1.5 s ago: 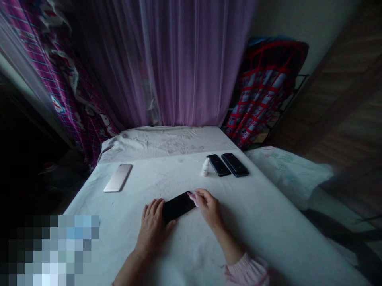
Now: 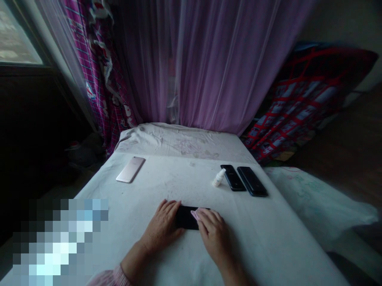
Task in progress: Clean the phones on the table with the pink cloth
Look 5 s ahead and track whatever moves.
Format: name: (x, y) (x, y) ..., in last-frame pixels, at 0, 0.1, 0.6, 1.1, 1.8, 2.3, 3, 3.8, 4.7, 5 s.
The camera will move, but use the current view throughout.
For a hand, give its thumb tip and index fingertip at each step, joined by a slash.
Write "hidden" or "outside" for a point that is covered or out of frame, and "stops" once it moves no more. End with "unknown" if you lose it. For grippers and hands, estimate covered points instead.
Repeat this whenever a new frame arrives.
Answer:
black-screened smartphone: (192, 218) (192, 217) (193, 218) (189, 217) (190, 218) (190, 217) (190, 217) (193, 217) (189, 204) (189, 203)
small pink cloth: (195, 214) (194, 215) (206, 209) (193, 208) (196, 208) (199, 208) (199, 209) (204, 221) (208, 213) (204, 204)
left hand: (182, 228)/(182, 202) (182, 229)/(182, 201) (184, 232)/(182, 206) (184, 231)/(182, 206) (184, 230)/(182, 205) (183, 228)/(182, 205) (183, 228)/(182, 205) (185, 228)/(185, 204) (180, 213)/(181, 192) (184, 212)/(185, 194)
right hand: (199, 217)/(193, 211) (198, 218)/(192, 212) (209, 212)/(205, 205) (198, 212)/(190, 206) (200, 211)/(193, 206) (204, 211)/(197, 205) (203, 214)/(196, 207) (210, 225)/(202, 217) (214, 216)/(207, 212) (208, 208)/(202, 203)

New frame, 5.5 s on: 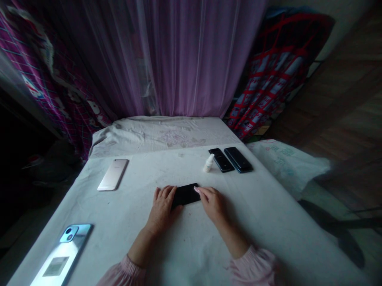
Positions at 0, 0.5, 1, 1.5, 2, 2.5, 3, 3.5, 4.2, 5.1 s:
small pink cloth: (196, 189) (194, 185) (196, 193) (193, 186) (192, 197) (189, 198) (192, 196) stops
left hand: (178, 204)/(178, 188) (178, 204)/(176, 184) (178, 204)/(177, 185) (179, 204)/(177, 185) (180, 204)/(176, 186) (180, 205)/(176, 186) (180, 204)/(176, 186) (180, 204)/(177, 186) (179, 203)/(177, 185) (174, 207)/(169, 186)
right hand: (201, 191)/(195, 189) (198, 185)/(192, 183) (200, 194)/(194, 191) (197, 188)/(191, 185) (196, 198)/(190, 196) (193, 199)/(187, 196) (195, 198)/(189, 195) (198, 198)/(190, 197) stops

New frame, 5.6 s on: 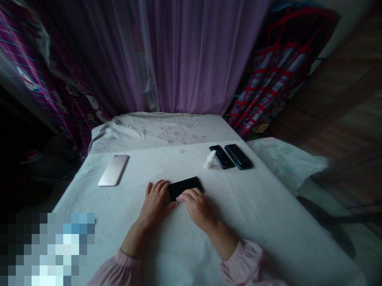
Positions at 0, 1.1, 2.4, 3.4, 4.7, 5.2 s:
black-screened smartphone: (185, 188) (187, 188) (187, 192) (186, 192) (186, 189) (176, 188)
small pink cloth: (181, 198) (177, 200) (186, 182) (191, 182) (200, 187) (188, 188)
left hand: (176, 201)/(172, 184) (176, 198)/(173, 184) (176, 202)/(174, 184) (175, 202)/(174, 185) (184, 197)/(181, 180) (171, 195)/(166, 187)
right hand: (183, 199)/(178, 200) (179, 200)/(175, 201) (187, 182)/(186, 184) (192, 182)/(191, 184) (202, 187)/(199, 187) (189, 188)/(186, 188)

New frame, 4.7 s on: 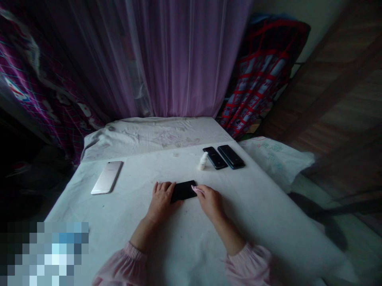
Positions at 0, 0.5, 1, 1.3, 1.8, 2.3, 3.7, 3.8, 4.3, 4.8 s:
black-screened smartphone: (181, 191) (171, 192) (181, 189) (180, 191) (182, 197) (181, 197) (180, 198) (180, 198) (181, 198) (178, 199)
small pink cloth: (195, 189) (183, 191) (197, 181) (203, 187) (194, 190) (192, 189) (186, 184) (182, 185) (184, 186) (170, 192)
left hand: (179, 200)/(176, 183) (166, 199)/(161, 191) (175, 196)/(176, 179) (178, 200)/(174, 184) (183, 205)/(178, 188) (183, 205)/(178, 188) (174, 209)/(166, 195) stops
right hand: (197, 189)/(194, 189) (184, 190)/(181, 191) (197, 180)/(194, 181) (202, 183)/(200, 182) (196, 190)/(192, 191) (195, 189)/(191, 190) (187, 182)/(183, 184) (183, 184)/(180, 187) (184, 184)/(182, 187) (170, 191)/(169, 192)

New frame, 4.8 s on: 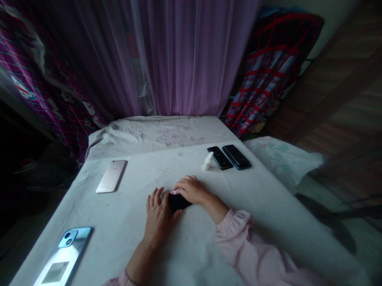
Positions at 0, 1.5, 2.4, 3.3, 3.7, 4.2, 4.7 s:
small pink cloth: (175, 191) (198, 186) (195, 183) (179, 182) (191, 191) (180, 185) (208, 197)
left hand: (176, 208)/(170, 193) (178, 207)/(171, 192) (179, 206)/(170, 192) (186, 213)/(189, 203) (186, 208)/(191, 203) (186, 208)/(192, 202) (180, 195)/(174, 184)
right hand: (174, 191)/(173, 192) (198, 185)/(195, 186) (196, 183)/(191, 182) (180, 181)/(177, 182) (193, 190)/(187, 191) (184, 184)/(177, 186) (209, 193)/(204, 193)

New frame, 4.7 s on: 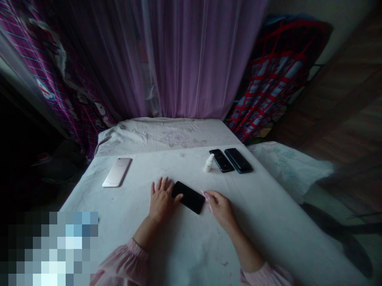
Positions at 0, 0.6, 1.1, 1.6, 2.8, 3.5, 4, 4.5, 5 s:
black-screened smartphone: (188, 197) (180, 192) (182, 194) (182, 195) (182, 193) (179, 203) (192, 212) (189, 205) (182, 200)
small pink cloth: (207, 198) (198, 189) (180, 191) (188, 189) hidden (203, 194) (209, 192) (190, 187) (192, 185)
left hand: (180, 194)/(175, 183) (170, 195)/(171, 190) (171, 204)/(175, 197) (172, 204)/(175, 198) (169, 201)/(172, 195) (168, 187)/(173, 182) (199, 209)/(193, 190) (186, 225)/(196, 203) (174, 212)/(166, 196)
right hand: (208, 194)/(203, 194) (201, 187)/(196, 184) (186, 193)/(178, 190) (193, 190)/(185, 186) unknown

